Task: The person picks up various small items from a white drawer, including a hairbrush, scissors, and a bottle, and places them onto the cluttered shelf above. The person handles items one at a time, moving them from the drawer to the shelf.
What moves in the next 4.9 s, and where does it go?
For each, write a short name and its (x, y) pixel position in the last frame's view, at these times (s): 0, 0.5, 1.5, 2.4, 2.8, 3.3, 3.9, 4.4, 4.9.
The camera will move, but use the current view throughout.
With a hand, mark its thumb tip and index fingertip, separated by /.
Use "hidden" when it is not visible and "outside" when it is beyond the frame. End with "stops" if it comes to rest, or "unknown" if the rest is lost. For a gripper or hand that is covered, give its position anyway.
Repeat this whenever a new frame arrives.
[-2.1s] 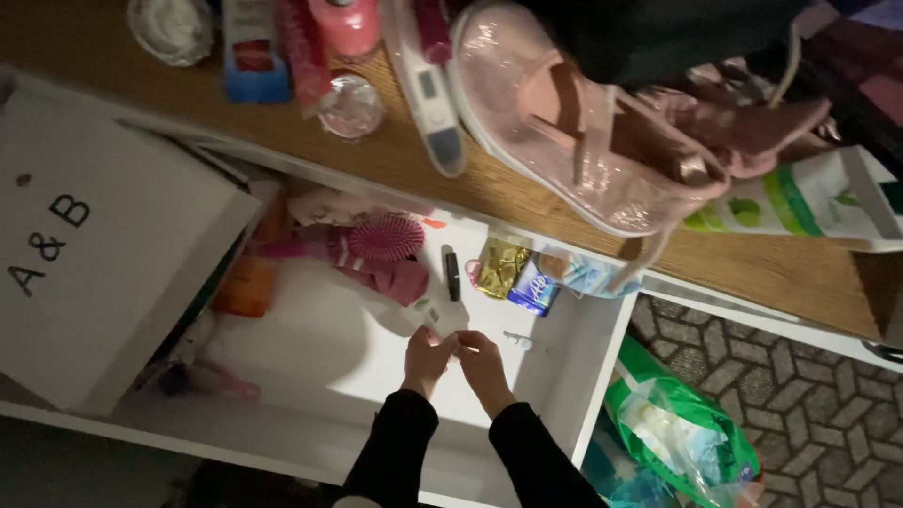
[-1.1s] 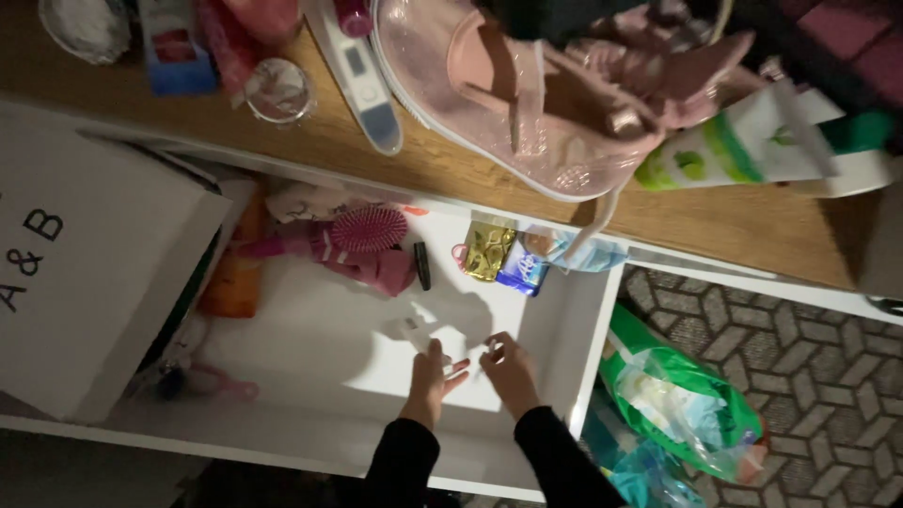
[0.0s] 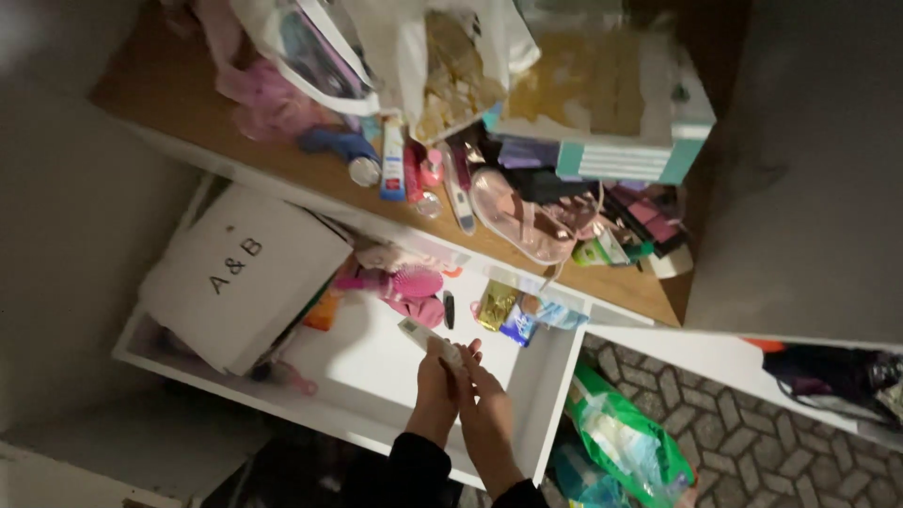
long white carton: (425, 339) (391, 304) (315, 152) (317, 160) stops
pink and black socks: (413, 301) (413, 301) (413, 301) (413, 301) (413, 301) (413, 301) (402, 292) (379, 303) (380, 337)
left hand: (434, 338)/(457, 348) (400, 313)/(431, 311) (341, 184)/(319, 161) (354, 229)/(354, 205) (397, 333)/(399, 342) (421, 312)/(417, 314) (421, 312)/(418, 310) (410, 323)/(401, 333) (389, 364)/(398, 354)
right hand: (460, 372)/(459, 348) (418, 342)/(423, 329) (353, 192)/(362, 175) (371, 206)/(378, 188) (402, 316)/(400, 316) (420, 325)/(418, 314) (416, 339)/(413, 316) (394, 331)/(395, 338) (406, 344)/(419, 341)

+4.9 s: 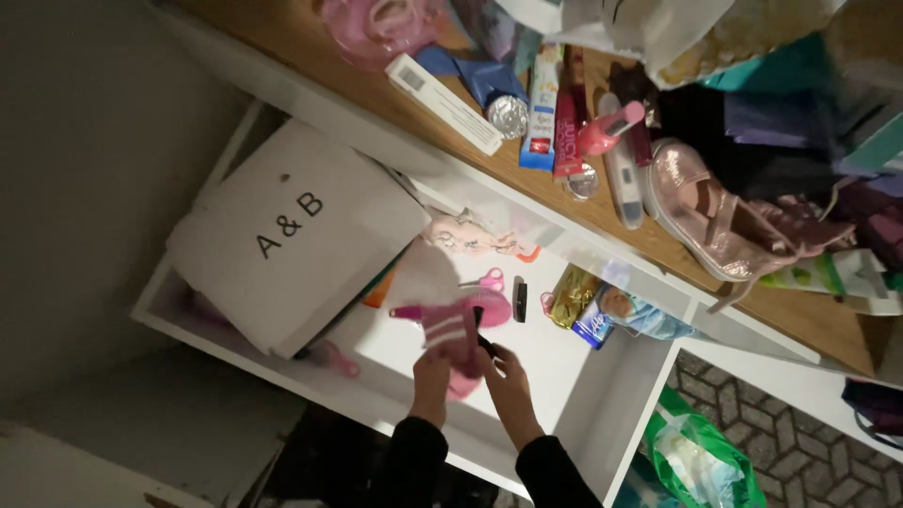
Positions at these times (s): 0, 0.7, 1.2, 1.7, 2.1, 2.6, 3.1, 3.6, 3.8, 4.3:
pink and black socks: (454, 343) (427, 314) (378, 284) (300, 54) outside outside stops
left hand: (447, 367)/(458, 355) (420, 304)/(419, 300) (352, 258)/(396, 240) (290, 13)/(299, 21) outside (371, 39)/outside (348, 54)/outside (436, 362)/(449, 330) (433, 394)/(438, 372) (449, 342)/(447, 327)
right hand: (481, 353)/(489, 344) (465, 309)/(459, 305) (421, 288)/(428, 262) (314, 59)/(331, 30) outside (376, 64)/outside (405, 97)/(384, 32) (481, 383)/(464, 367) (479, 410)/(468, 384) (459, 361)/(458, 356)

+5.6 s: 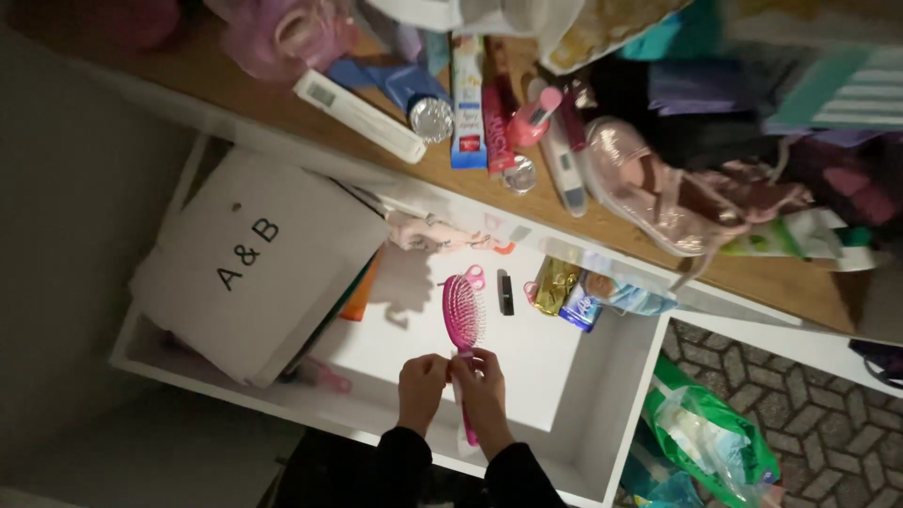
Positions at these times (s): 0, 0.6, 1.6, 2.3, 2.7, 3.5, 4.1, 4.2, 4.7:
pink hairbrush: (463, 346) (531, 352) (613, 104) (609, 117) (611, 136) stops
black lipstick: (505, 294) (505, 294) (505, 294) (505, 294) (505, 294) (505, 294) (501, 290) (501, 295) (495, 310)
left hand: (441, 366)/(446, 383) (496, 324)/(503, 336) (604, 202)/(613, 176) (591, 216)/(598, 151) (557, 238)/(585, 195) (497, 312)/(499, 310) (508, 304)/(497, 294) (502, 306)/(503, 300) (491, 315)/(483, 309)
right hand: (455, 359)/(461, 351) (504, 353)/(523, 337) (618, 137)/(654, 123) (607, 171)/(660, 103) (606, 206)/(643, 193) (512, 333)/(511, 316) (495, 308)/(501, 293) (496, 310)/(501, 295) (491, 325)/(496, 307)

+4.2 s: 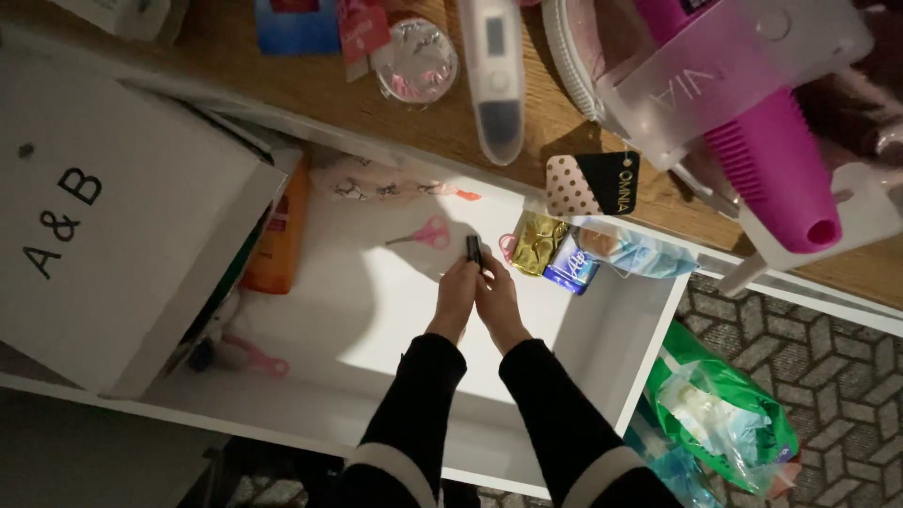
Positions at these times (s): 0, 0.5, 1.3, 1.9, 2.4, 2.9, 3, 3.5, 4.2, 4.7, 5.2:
black lipstick: (474, 253) (461, 277) (514, 295) outside outside outside outside outside stops
left hand: (477, 267)/(481, 257) (459, 283)/(450, 273) (531, 329)/(506, 294) outside outside outside outside outside outside (578, 359)/(600, 320) (540, 275)/(540, 241)
right hand: (470, 272)/(478, 250) (460, 296)/(468, 269) (506, 326)/(525, 293) outside outside outside/(888, 206) outside/(893, 212) outside outside (614, 333)/(610, 301) (566, 256)/(573, 248)

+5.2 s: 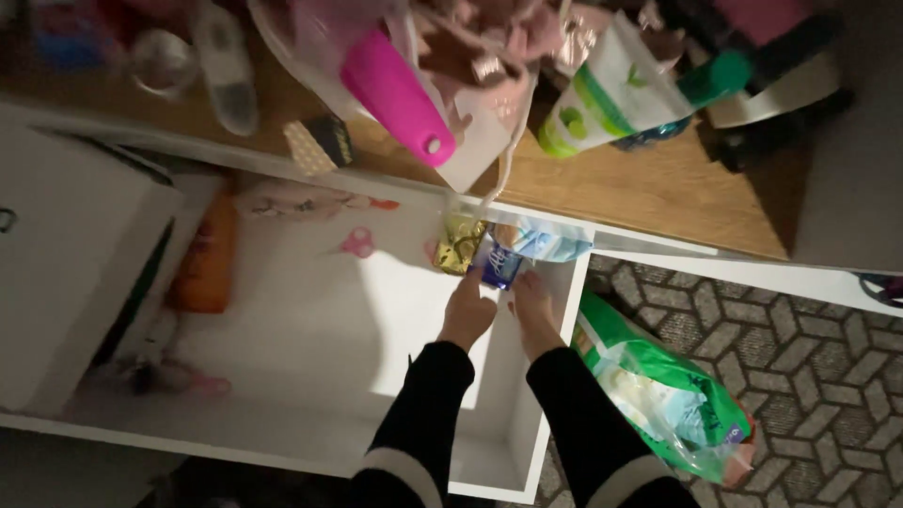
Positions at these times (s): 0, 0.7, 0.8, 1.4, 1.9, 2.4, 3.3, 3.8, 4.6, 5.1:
blue chocolate bar: (499, 258) (501, 279) (503, 281) (500, 344) (525, 415) outside outside (816, 140) stops
gold foil gift bag: (460, 243) (460, 243) (460, 243) (460, 243) (460, 243) (460, 243) (460, 243) (460, 243) (460, 243) (434, 299)
left hand: (482, 299)/(480, 265) (496, 291)/(489, 290) (489, 295)/(480, 298) (480, 344)/(473, 344) (494, 441)/(498, 406) outside/(745, 417) outside (747, 378)/(732, 303) (458, 389)/(461, 376) (425, 349)/(409, 334)
right hand: (512, 278)/(522, 270) (510, 285)/(514, 288) (502, 287)/(504, 290) (491, 355)/(495, 348) (524, 437)/(520, 407) outside/(701, 424) (786, 153)/(803, 116) (748, 290)/(705, 269) (495, 363)/(486, 358) (463, 320)/(487, 305)

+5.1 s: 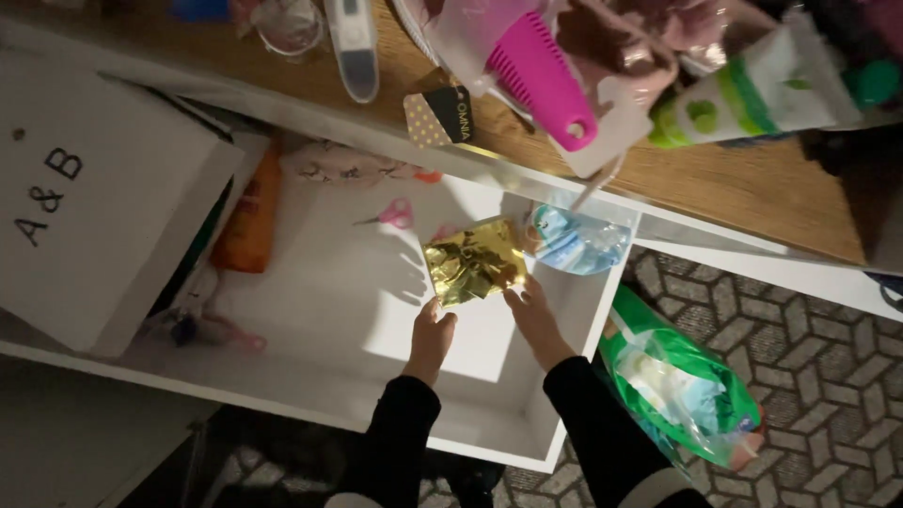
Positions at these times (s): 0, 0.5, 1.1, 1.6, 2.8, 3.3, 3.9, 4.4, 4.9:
gold foil gift bag: (474, 261) (473, 286) (483, 348) (555, 325) outside outside outside stops
left hand: (454, 314)/(436, 298) (449, 325)/(442, 324) (440, 357)/(451, 366) (519, 382)/(522, 377) (677, 268)/(741, 198) (699, 125)/(688, 127) (734, 182)/(714, 199) (752, 210)/(775, 180) (619, 248)/(607, 226)
right hand: (498, 287)/(522, 273) (504, 301)/(518, 301) (526, 344)/(533, 333) (533, 372)/(533, 367) unknown

